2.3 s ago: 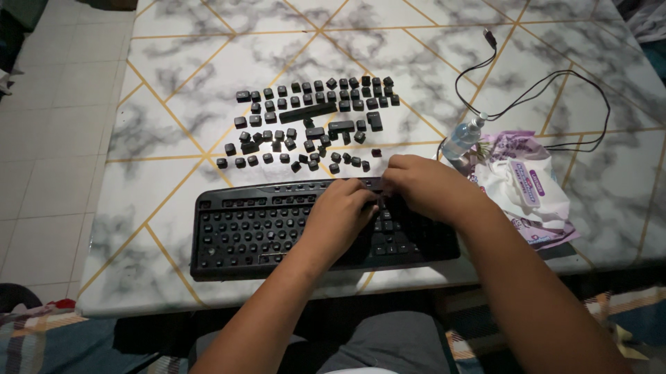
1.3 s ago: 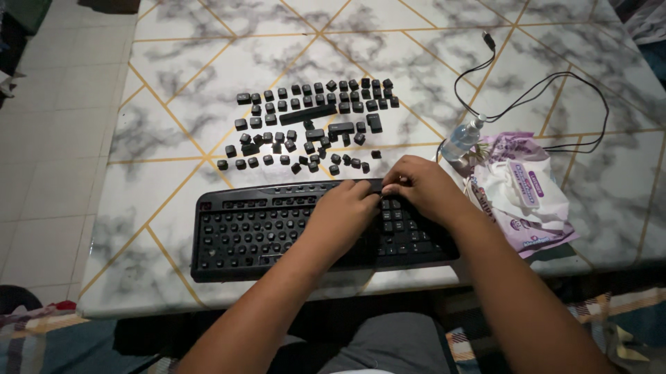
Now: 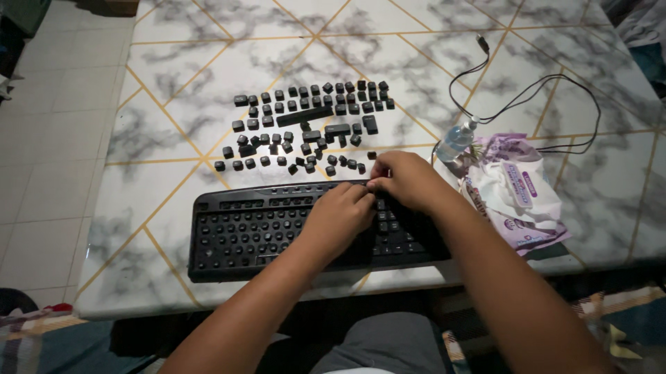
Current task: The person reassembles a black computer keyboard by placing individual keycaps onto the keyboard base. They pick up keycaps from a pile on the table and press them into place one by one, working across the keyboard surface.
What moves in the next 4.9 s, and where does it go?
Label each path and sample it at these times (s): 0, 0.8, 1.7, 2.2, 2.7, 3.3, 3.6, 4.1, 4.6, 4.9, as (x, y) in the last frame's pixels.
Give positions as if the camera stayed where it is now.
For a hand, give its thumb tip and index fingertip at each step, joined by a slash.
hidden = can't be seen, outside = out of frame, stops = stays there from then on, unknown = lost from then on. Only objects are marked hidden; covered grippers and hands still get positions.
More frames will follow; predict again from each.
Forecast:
thin metal prying tool: hidden hidden (373, 192) (375, 192) (382, 180) (394, 166) (395, 165) (387, 175) (383, 192) (384, 192)
left hand: (370, 214)/(371, 201) (373, 215)/(371, 200) (371, 213)/(371, 197) (371, 214)/(374, 202) (370, 212)/(364, 207) (374, 167)/(369, 165) (376, 166)/(372, 162) (373, 176)/(370, 172) (380, 209)/(377, 190) (379, 208)/(378, 196)
right hand: (372, 187)/(379, 178) (380, 196)/(383, 192) (374, 183)/(380, 184) (380, 181)/(384, 181) (392, 165)/(394, 166) (405, 156)/(410, 158) (404, 156)/(408, 158) (398, 163)/(399, 164) (389, 178)/(392, 177) (387, 180)/(392, 177)

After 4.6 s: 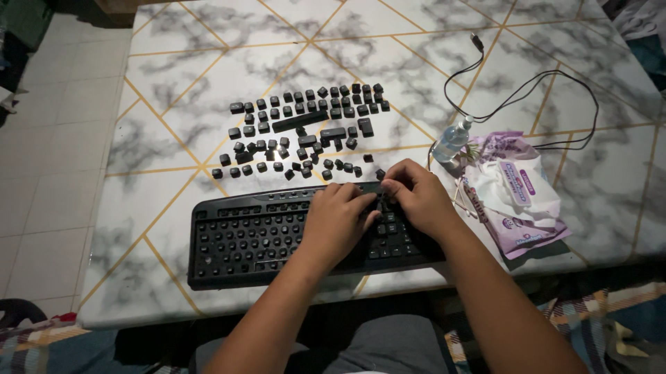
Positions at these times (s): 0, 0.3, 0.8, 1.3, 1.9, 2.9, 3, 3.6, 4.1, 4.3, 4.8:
thin metal prying tool: (379, 198) (380, 198) (381, 199) (385, 199) (385, 202) (381, 201) (381, 198) (394, 186) stops
left hand: (377, 216)/(373, 197) (375, 215)/(374, 202) (376, 215)/(374, 204) (377, 215)/(376, 204) (377, 218)/(377, 206) (379, 219)/(375, 204) (379, 218)/(375, 205) (376, 186)/(366, 179) (368, 176)/(363, 168) (374, 177)/(369, 167) (390, 194)/(383, 187)
right hand: (384, 184)/(387, 183) (383, 186)/(388, 183) (388, 192)/(392, 188) (392, 192)/(398, 187) (389, 196)/(400, 193) (383, 193)/(390, 193) (385, 191)/(392, 190) (400, 178)/(405, 182) stops

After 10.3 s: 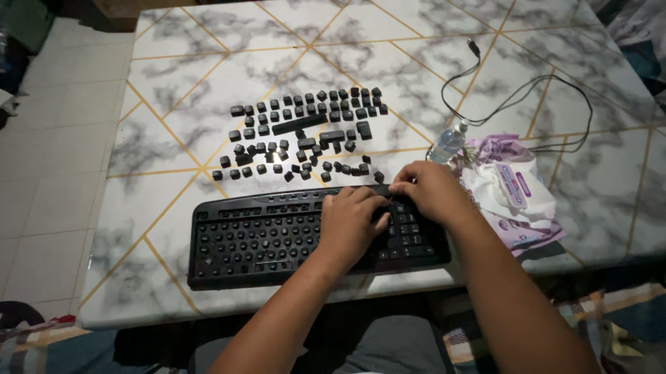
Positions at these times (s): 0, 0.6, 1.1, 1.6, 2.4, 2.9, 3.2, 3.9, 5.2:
thin metal prying tool: (391, 197) (391, 202) (399, 194) (400, 192) (399, 193) (394, 200) (384, 209) stops
left hand: (387, 218)/(384, 205) (387, 219)/(385, 208) (391, 212)/(381, 205) (387, 178)/(377, 174) (382, 173)/(373, 165) (373, 192)/(370, 187) (373, 226)/(368, 204) (370, 230)/(370, 214) (372, 229)/(371, 217)
right hand: (393, 190)/(399, 186) (394, 197)/(402, 197) (403, 184)/(410, 186) (407, 183)/(411, 185) (404, 185)/(410, 186) (401, 193)/(407, 193) (392, 200)/(397, 199) (380, 203)/(387, 200) (379, 197)/(387, 198)

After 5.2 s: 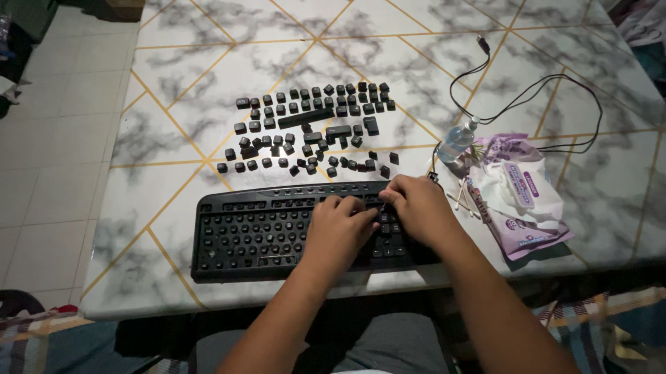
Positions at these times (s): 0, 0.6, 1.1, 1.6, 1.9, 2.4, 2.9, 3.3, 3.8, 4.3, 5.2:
thin metal prying tool: (383, 207) (381, 208) (382, 208) (379, 209) (381, 209) (379, 207) (373, 201) (368, 202) (372, 204) (371, 205) (383, 191)
left hand: (375, 227)/(375, 214) (375, 228)/(372, 211) (374, 228)/(371, 212) (374, 229)/(372, 213) (374, 229)/(371, 214) (374, 229)/(372, 213) (374, 227)/(372, 214) (376, 227)/(371, 214) (376, 228)/(371, 212) (374, 228)/(372, 209) (365, 177)/(360, 170)
right hand: (384, 195)/(391, 196) (390, 195)/(393, 197) (387, 196)/(394, 196) (386, 196)/(390, 199) (385, 195)/(391, 197) (381, 196)/(386, 196) (373, 193)/(384, 189) (369, 194)/(381, 199) (373, 196)/(380, 200) (371, 198)/(376, 200) (390, 179)/(388, 187)

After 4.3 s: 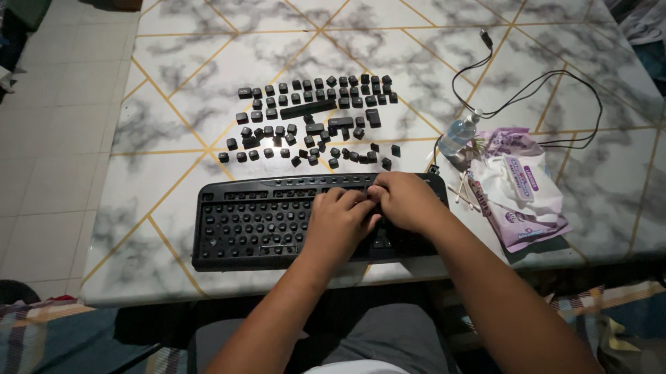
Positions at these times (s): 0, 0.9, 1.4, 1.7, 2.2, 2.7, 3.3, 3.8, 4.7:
thin metal prying tool: (371, 197) (384, 183) (385, 181) (383, 191) (381, 198) (383, 199) (386, 198) stops
left hand: (375, 220)/(373, 201) (366, 170)/(361, 162) (364, 164)/(359, 158) (378, 205)/(371, 195) (383, 219)/(381, 205) (383, 219)/(381, 208) (378, 216)/(383, 203) (379, 217)/(382, 206) (383, 219)/(381, 210)
right hand: (372, 191)/(377, 193) (391, 171)/(389, 180) (392, 167)/(389, 178) (387, 185)/(390, 183) (387, 193)/(390, 190) (386, 191)/(393, 195) (389, 188)/(396, 195) stops

